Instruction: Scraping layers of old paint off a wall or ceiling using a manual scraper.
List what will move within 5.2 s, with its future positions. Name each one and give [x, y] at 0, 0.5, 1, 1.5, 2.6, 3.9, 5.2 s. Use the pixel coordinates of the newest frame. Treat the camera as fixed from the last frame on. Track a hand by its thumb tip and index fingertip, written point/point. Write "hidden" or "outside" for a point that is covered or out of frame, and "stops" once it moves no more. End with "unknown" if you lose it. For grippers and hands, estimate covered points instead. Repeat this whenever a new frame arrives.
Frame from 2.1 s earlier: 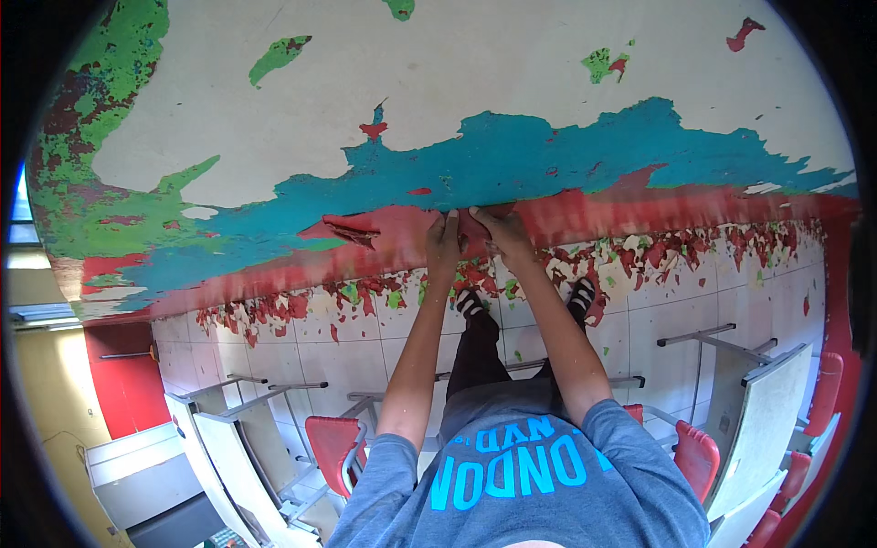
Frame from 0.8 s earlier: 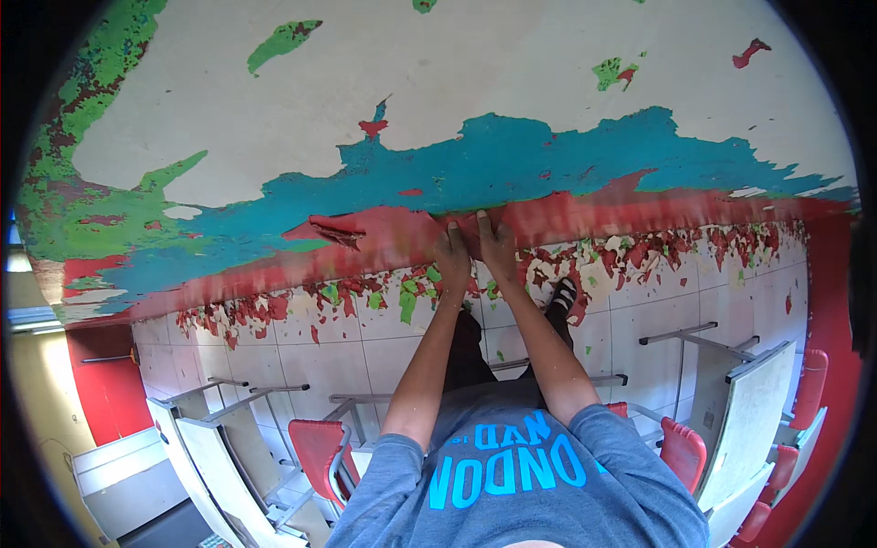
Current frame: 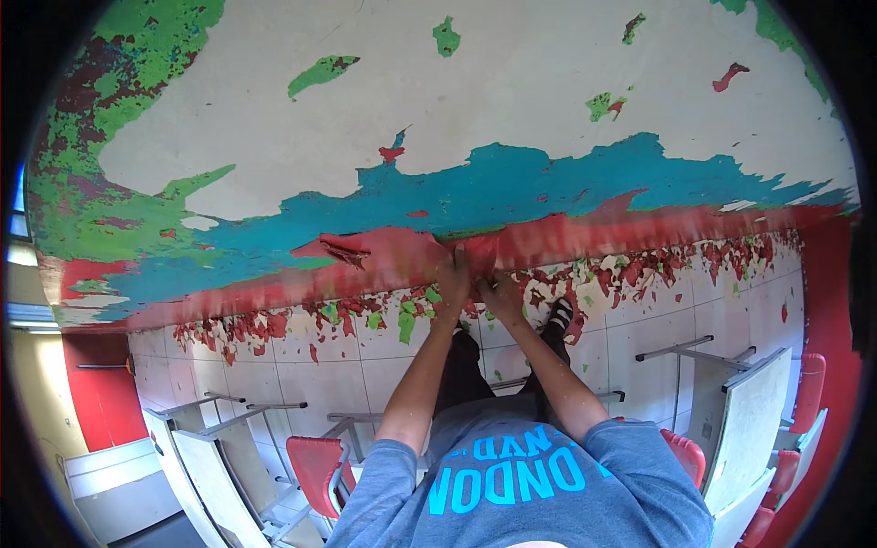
red paint strip: [476, 256] [472, 259] [495, 338] hidden hidden hidden hidden
left hand: [459, 246]/[459, 257] [467, 265]/[467, 276] [473, 312]/[476, 312] [472, 246]/[479, 257] [465, 271]/[463, 269] [446, 270]/[428, 266] [445, 322]/[448, 335]
right hand: [480, 273]/[486, 280] [481, 251]/[480, 263] [495, 318]/[493, 325] [483, 251]/[495, 249] [493, 281]/[500, 271] [450, 258]/[445, 264] [434, 254]/[424, 257]

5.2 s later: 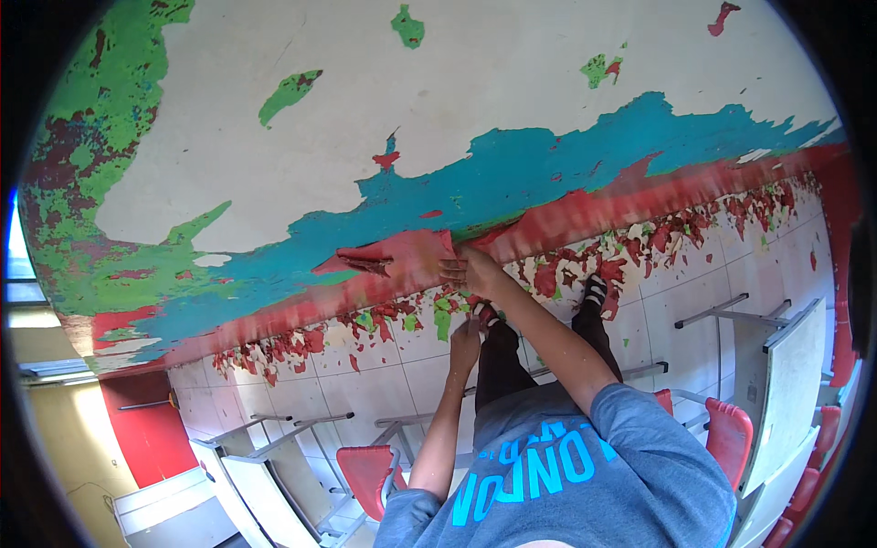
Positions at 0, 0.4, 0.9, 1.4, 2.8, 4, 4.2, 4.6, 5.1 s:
small red paint flake: hidden hidden hidden hidden [519, 237] [516, 305] hidden hidden hidden
left hand: [478, 317]/[483, 329] [497, 287]/[489, 291] [517, 225]/[526, 222] [507, 231]/[511, 231] [512, 232]/[519, 246] [507, 295]/[508, 301] [487, 248]/[497, 259] [488, 251]/[493, 260] [482, 294]/[485, 302]
right hand: [457, 250]/[448, 254] [519, 275]/[514, 275] [534, 212]/[537, 207] [535, 235]/[536, 231] [517, 228]/[524, 240] [515, 291]/[508, 288] [511, 267]/[505, 263] [493, 237]/[493, 249] [499, 290]/[503, 301]

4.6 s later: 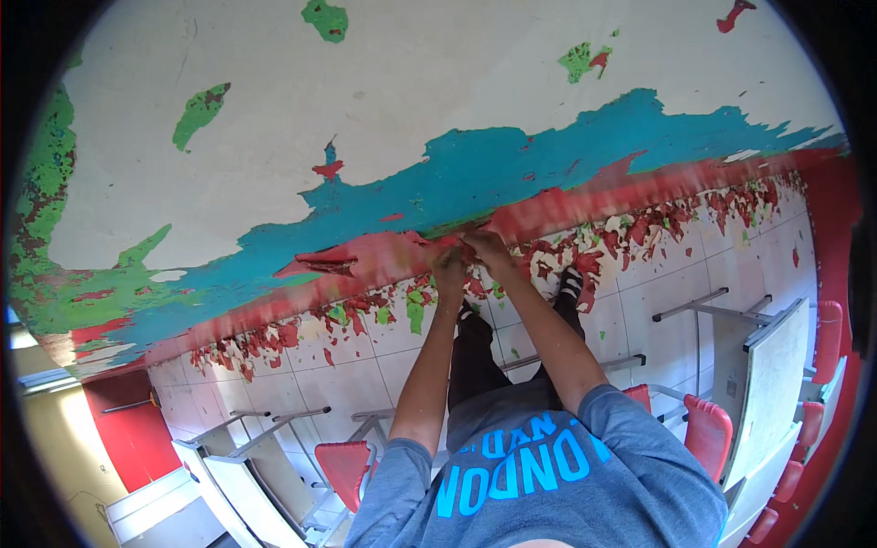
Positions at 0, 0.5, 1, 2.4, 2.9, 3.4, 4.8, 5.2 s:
large peeling red paint flap: [384, 252] [384, 252] [380, 252] [370, 250] [359, 248] [363, 250] [357, 246] [349, 250]
left hand: [458, 247]/[464, 257] [452, 292]/[456, 299] [431, 247]/[438, 251] [411, 256]/[405, 264] [409, 247]/[399, 261] [402, 257]/[393, 274] [392, 242]/[383, 251] [392, 239]/[384, 244]
right hand: [463, 233]/[463, 246] [470, 287]/[474, 298] [450, 238]/[445, 242] [426, 238]/[416, 249] [408, 243]/[400, 242] [406, 250]/[400, 257] [406, 254]/[406, 260] [405, 254]/[411, 264]

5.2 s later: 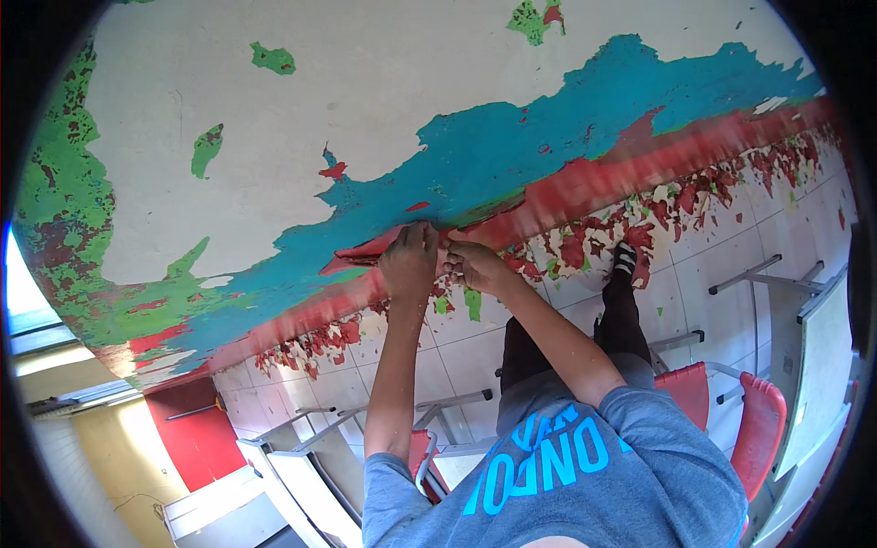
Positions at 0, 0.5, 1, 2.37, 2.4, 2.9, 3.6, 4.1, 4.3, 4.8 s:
left hand: [429, 228]/[422, 234] [427, 229]/[423, 227] [427, 229]/[420, 232] [447, 238]/[442, 238] [448, 237]/[442, 239] [449, 240]/[443, 237] [451, 243]/[443, 239] [452, 243]/[442, 238] [448, 239]/[440, 229] [450, 241]/[440, 229]
right hand: [446, 241]/[452, 251] [447, 242]/[453, 251] [448, 241]/[447, 249] [438, 226]/[442, 225] [439, 225]/[442, 225] [433, 226]/[440, 225] [431, 226]/[436, 221] [427, 223]/[433, 220] [425, 224]/[430, 221] [419, 227]/[425, 224]

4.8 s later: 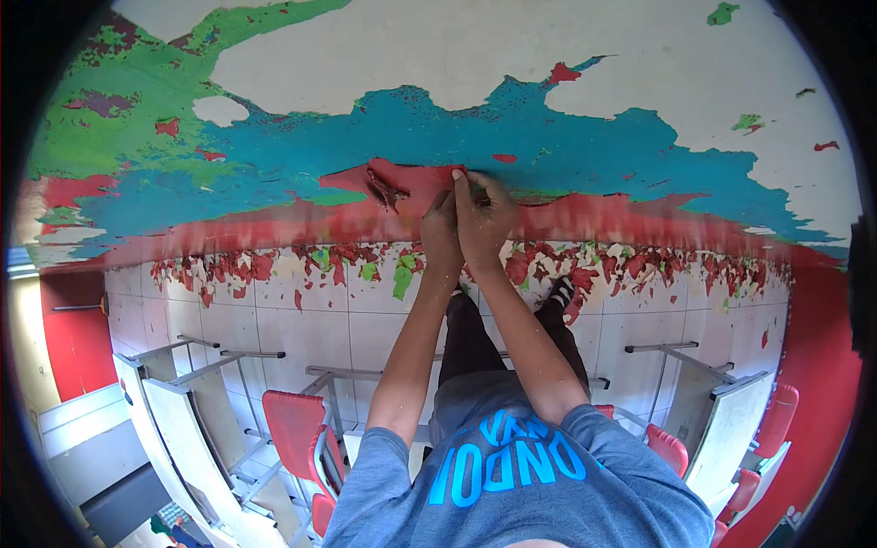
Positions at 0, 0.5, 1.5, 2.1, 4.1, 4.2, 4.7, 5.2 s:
right hand: [460, 179]/[466, 179] [459, 180]/[465, 178] [455, 177]/[460, 176] [453, 183]/[460, 175] [440, 185]/[443, 180] [441, 185]/[442, 179] [450, 203]/[452, 197] [473, 206]/[451, 214]

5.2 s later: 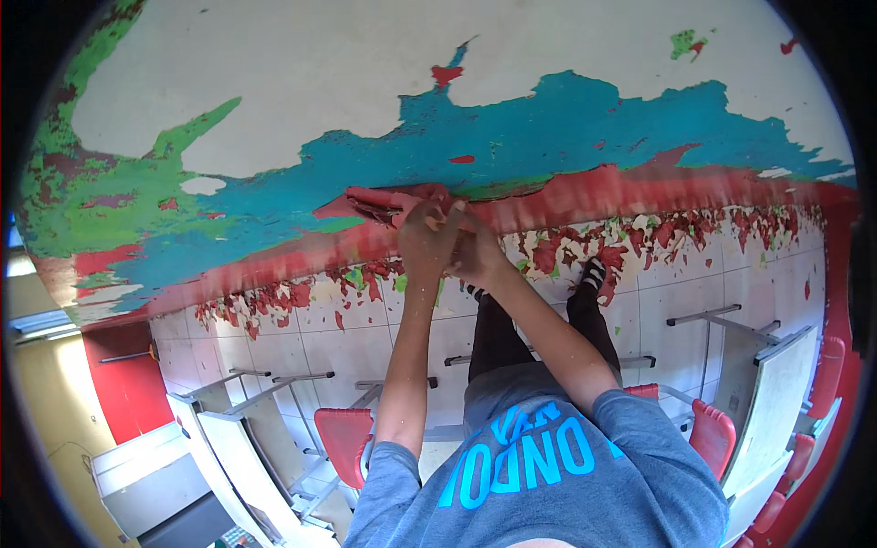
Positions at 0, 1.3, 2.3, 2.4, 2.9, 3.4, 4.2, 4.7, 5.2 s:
large peeling red paint flap: [392, 204] [383, 200] [377, 205] [374, 202] [374, 204] [357, 200] [369, 201] [365, 204] [377, 207]
left hand: [453, 207]/[436, 216] [410, 198]/[398, 208] [400, 218]/[397, 229] [386, 210]/[382, 221] [386, 213]/[385, 231] [381, 197]/[376, 211] [392, 202]/[399, 218] [396, 213]/[401, 215] [397, 215]/[415, 223]
right hand: [464, 208]/[447, 220] [418, 204]/[407, 206] [402, 193]/[407, 205] [403, 193]/[408, 206] [403, 204]/[404, 219] [392, 199]/[397, 205] [404, 217]/[412, 227] [400, 200]/[413, 216] [428, 216]/[437, 222]

